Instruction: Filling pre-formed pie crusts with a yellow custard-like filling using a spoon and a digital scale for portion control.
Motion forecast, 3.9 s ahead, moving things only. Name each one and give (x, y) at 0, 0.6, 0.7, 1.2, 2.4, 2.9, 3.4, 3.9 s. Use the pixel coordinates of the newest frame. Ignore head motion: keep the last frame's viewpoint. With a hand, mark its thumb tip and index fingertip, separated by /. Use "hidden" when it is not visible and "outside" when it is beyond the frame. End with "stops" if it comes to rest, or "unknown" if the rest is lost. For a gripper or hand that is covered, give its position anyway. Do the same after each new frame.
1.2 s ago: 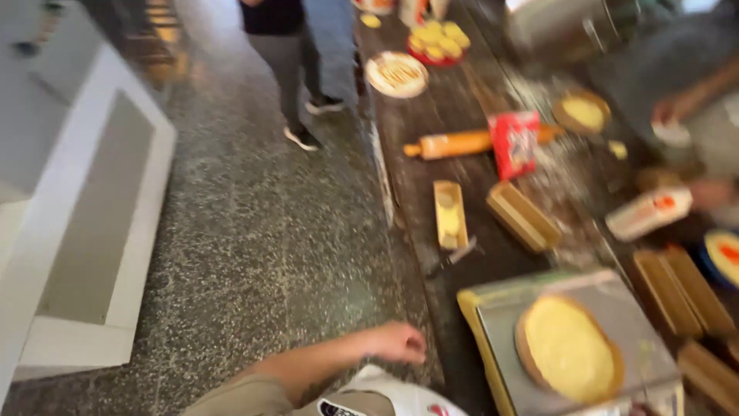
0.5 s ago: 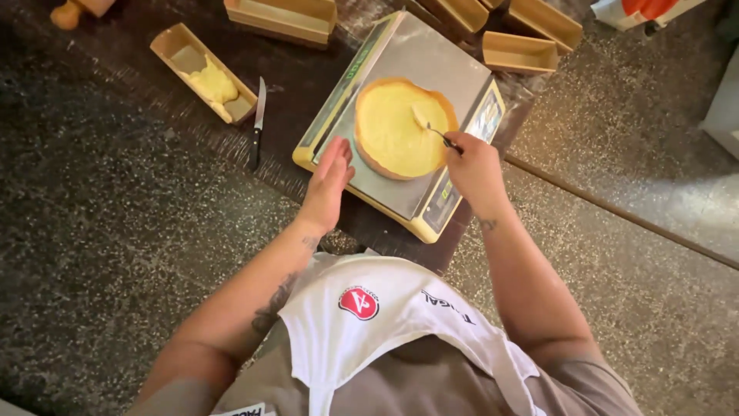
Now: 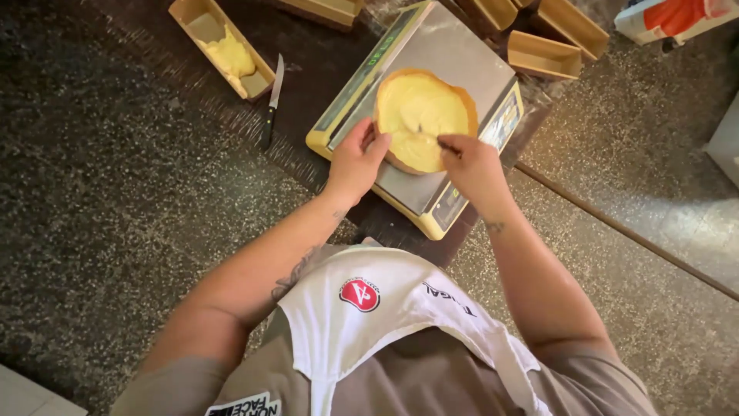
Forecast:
black-handled spoon: (425, 134) (492, 133) (499, 119) (487, 109) (262, 89) stops
left hand: (391, 136)/(368, 118) (382, 144)/(367, 120) (382, 145)/(373, 123) (365, 146)/(359, 137) (285, 214)/(289, 216) (392, 110)/(374, 118) (378, 106)/(371, 114) (374, 110)/(366, 120)
right hand: (445, 157)/(438, 143) (523, 134)/(509, 128) (533, 121)/(521, 117) (510, 141)/(505, 127) (303, 165)/(305, 156) (471, 133)/(476, 143) stops

